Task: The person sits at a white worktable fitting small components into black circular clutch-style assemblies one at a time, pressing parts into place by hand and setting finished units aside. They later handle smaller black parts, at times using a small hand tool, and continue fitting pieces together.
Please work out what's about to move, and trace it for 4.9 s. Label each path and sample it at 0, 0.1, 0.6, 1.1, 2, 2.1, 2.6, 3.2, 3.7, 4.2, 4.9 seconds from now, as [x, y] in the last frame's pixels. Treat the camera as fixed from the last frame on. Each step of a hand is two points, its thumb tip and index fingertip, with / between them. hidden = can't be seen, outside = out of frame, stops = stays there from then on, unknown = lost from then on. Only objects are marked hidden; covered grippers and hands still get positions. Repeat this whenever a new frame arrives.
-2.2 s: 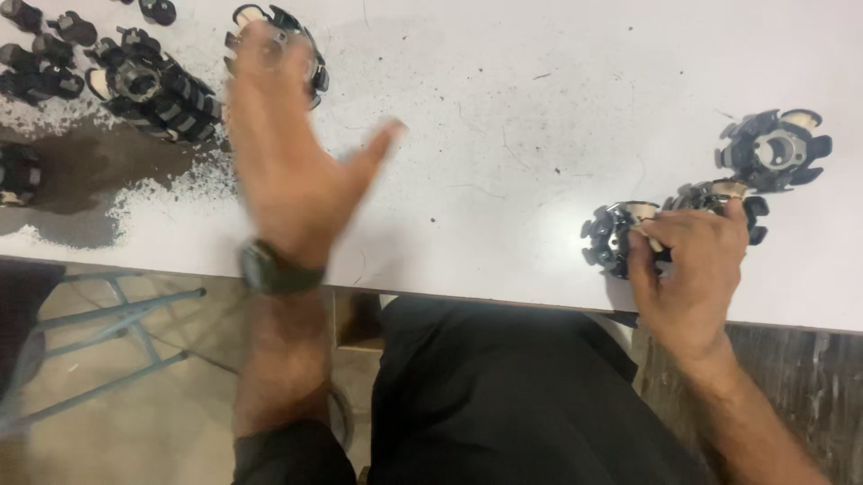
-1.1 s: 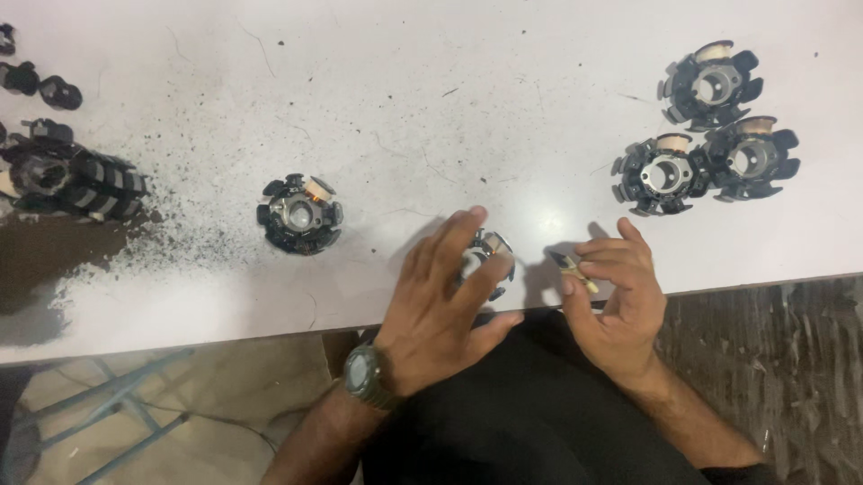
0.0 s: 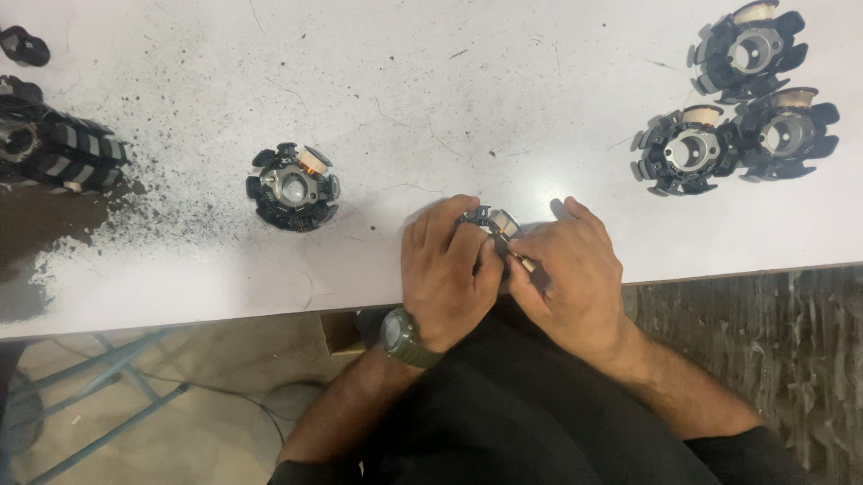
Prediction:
small blade tool with taped handle: [520, 259] [521, 260] [520, 254] [522, 234] [523, 264] [520, 264] [517, 258] [540, 218] [548, 222] [541, 221] [592, 203]
black stator ring with coil: [483, 244] [483, 246] [479, 244] [485, 246] [494, 249] [493, 249] [494, 250] [524, 223] [529, 221] [525, 222] [563, 202]
left hand: [489, 242]/[480, 235] [486, 245]/[480, 234] [483, 243]/[471, 229] [479, 236]/[467, 227] [478, 236]/[475, 224] [477, 238]/[474, 226] [472, 257]/[467, 249] [410, 227]/[404, 221] [510, 225]/[507, 207] [505, 236]/[504, 211] [354, 208]/[253, 126]
right hand: [512, 259]/[519, 246] [513, 261]/[520, 247] [518, 260]/[520, 245] [522, 240]/[529, 229] [515, 259]/[523, 253] [511, 260]/[519, 253] [510, 260]/[518, 254] [535, 230]/[535, 218] [543, 227]/[552, 216] [537, 229]/[544, 223] [578, 202]/[583, 192]

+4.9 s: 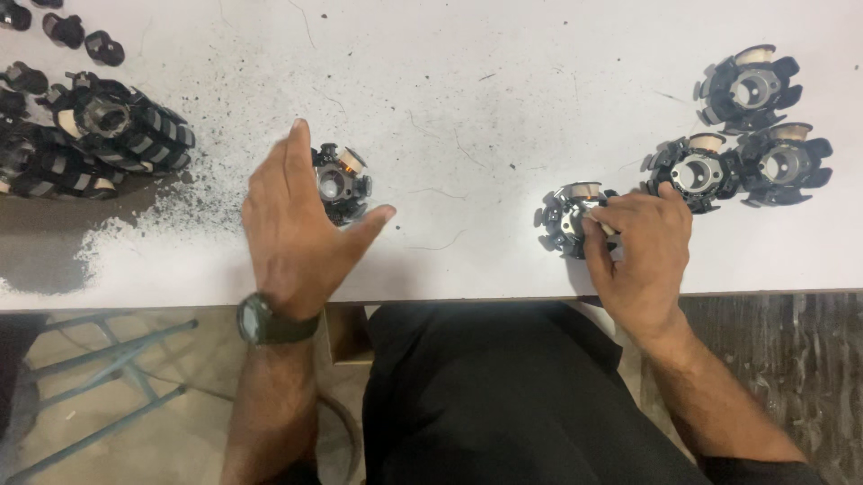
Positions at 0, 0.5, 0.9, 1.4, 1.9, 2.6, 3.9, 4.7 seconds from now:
small blade tool with taped handle: [603, 225] [614, 244] [530, 270] [532, 274] [527, 274] [522, 262] [530, 244] [528, 250]
black stator ring with coil: [576, 221] [615, 193] stops
black stator ring with coil: [334, 183] [490, 256] [495, 255] [494, 255] [493, 254] [496, 254] [497, 257] [496, 262]
left hand: [381, 213]/[302, 129] [521, 294]/[482, 211] [499, 270]/[495, 247] [497, 268]/[487, 245] [497, 266]/[493, 253] [498, 255]/[495, 239] [497, 247]/[487, 236] [479, 255]/[488, 245]
right hand: [590, 224]/[595, 214] [602, 244]/[611, 235] [533, 275]/[543, 266] [524, 272]/[535, 263] [518, 272]/[525, 261] [522, 271]/[524, 258] [531, 250]/[538, 242] [527, 252]/[533, 244]

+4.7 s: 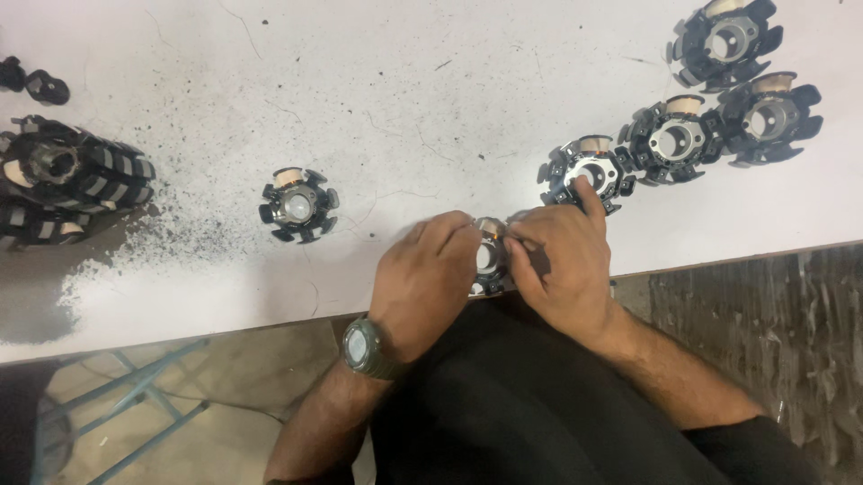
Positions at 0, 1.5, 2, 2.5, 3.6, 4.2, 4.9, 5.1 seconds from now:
small blade tool with taped handle: [514, 238] [502, 252] [581, 195] [627, 166] [516, 261] [514, 265] [533, 253] [522, 248]
black stator ring with coil: [481, 256] [480, 258] [528, 215] [606, 129] stops
black stator ring with coil: [298, 205] [298, 205] [298, 205] [474, 249] stops
left hand: [464, 250]/[471, 238] [483, 269]/[472, 252] [361, 197]/[249, 153] [502, 294]/[462, 229] [478, 251]/[472, 240] [481, 251]/[471, 249] [469, 257]/[451, 245] [477, 240]/[462, 235]
right hand: [513, 241]/[518, 232] [507, 263]/[511, 256] [572, 199]/[576, 186] [628, 174]/[641, 160] [509, 262]/[514, 250] [509, 267]/[514, 254] [522, 254]/[531, 244] [516, 249]/[521, 238]

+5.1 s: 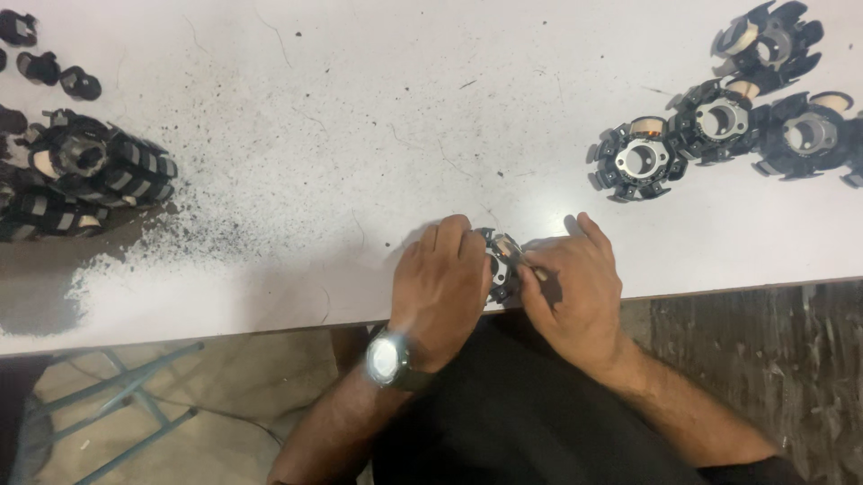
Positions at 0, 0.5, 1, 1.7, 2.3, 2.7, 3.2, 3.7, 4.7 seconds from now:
small blade tool with taped handle: [531, 267] [531, 263] [529, 285] [526, 285] [512, 276] [612, 198] [643, 153] [634, 227] [530, 281]
black stator ring with coil: [487, 267] [489, 273] [498, 275] [504, 278] [504, 276] [584, 209] [615, 168] [639, 137] [639, 137]
black stator ring with coil: [81, 155] [81, 155] [81, 155] [81, 155] [81, 155] [73, 148] [261, 209] [483, 262] [493, 263]
left hand: [487, 257]/[473, 251] [476, 256]/[473, 248] [482, 263]/[483, 249] [485, 272]/[481, 260] [488, 279]/[486, 267] [150, 113]/outside [328, 248]/[204, 138] [512, 290]/[496, 191] [495, 271]/[490, 262]
right hand: [525, 267]/[532, 257] [521, 265]/[527, 253] [518, 280]/[524, 273] [519, 286]/[527, 280] [515, 286]/[521, 279] [608, 203]/[619, 200] [636, 157]/[653, 157] [632, 235]/[665, 227] [520, 279]/[525, 264]

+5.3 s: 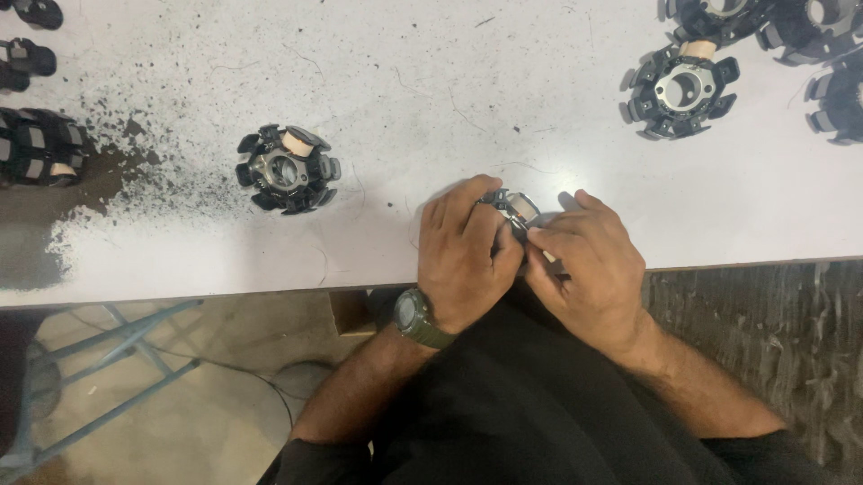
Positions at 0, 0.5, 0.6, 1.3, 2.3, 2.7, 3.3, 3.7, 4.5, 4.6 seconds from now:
small blade tool with taped handle: [543, 251] [562, 235] [555, 235] [543, 224] [542, 225] [537, 228] [533, 225] [528, 224] [536, 251] [535, 251]
left hand: [503, 228]/[497, 216] [493, 229]/[475, 218] [498, 226]/[482, 213] [478, 216]/[475, 210] [483, 217]/[485, 210] [477, 195]/[477, 188] [475, 235]/[475, 226] [479, 245]/[488, 232] [484, 237]/[479, 227] [482, 239]/[479, 229]
right hand: [530, 244]/[535, 233] [548, 230]/[560, 219] [542, 227]/[552, 216] [531, 227]/[539, 216] [526, 225]/[534, 209] [521, 231]/[532, 213] [520, 233]/[533, 213] [521, 230]/[532, 212] [520, 247]/[528, 238] [521, 248]/[529, 239]

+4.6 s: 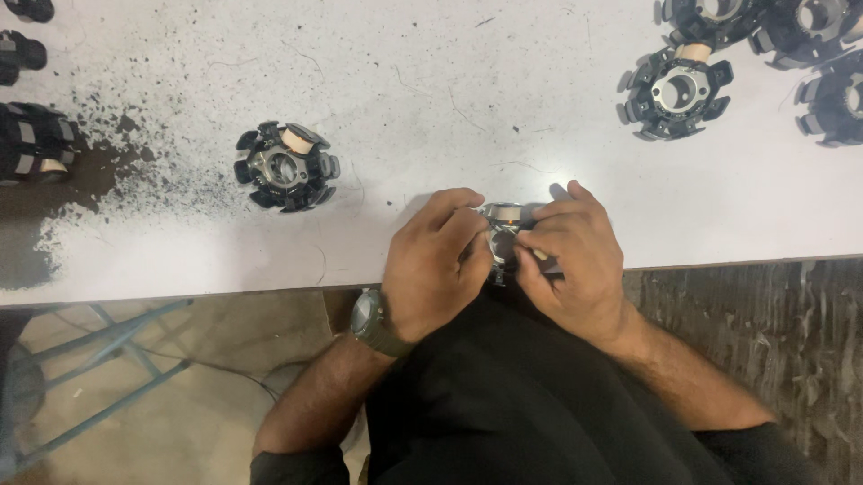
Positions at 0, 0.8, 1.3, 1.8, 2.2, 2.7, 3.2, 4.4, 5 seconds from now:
small blade tool with taped handle: [533, 251] [541, 258] [539, 259] [539, 258] [538, 259] [544, 257] [622, 205] [533, 246] [531, 242]
black stator ring with coil: [502, 242] [508, 244] [508, 242] [510, 242] [509, 242] [512, 240] [589, 198] [672, 170] [672, 170]
black stator ring with coil: [285, 167] [285, 167] [285, 167] [285, 167] [285, 167] [285, 167] [285, 167] [492, 223] [492, 221]
left hand: [480, 239]/[478, 229] [499, 245]/[490, 220] [509, 293]/[474, 204] [511, 294]/[479, 205] [512, 294]/[478, 204] [519, 295]/[475, 204] [343, 177]/[208, 82] [491, 230]/[484, 218] [497, 225]/[489, 219]
right hand: [518, 247]/[527, 239] [527, 254]/[540, 248] [526, 255]/[537, 250] [527, 252]/[536, 249] [526, 254]/[535, 251] [531, 250]/[541, 246] [608, 202]/[619, 195] [524, 242]/[530, 231] [522, 241]/[529, 229]

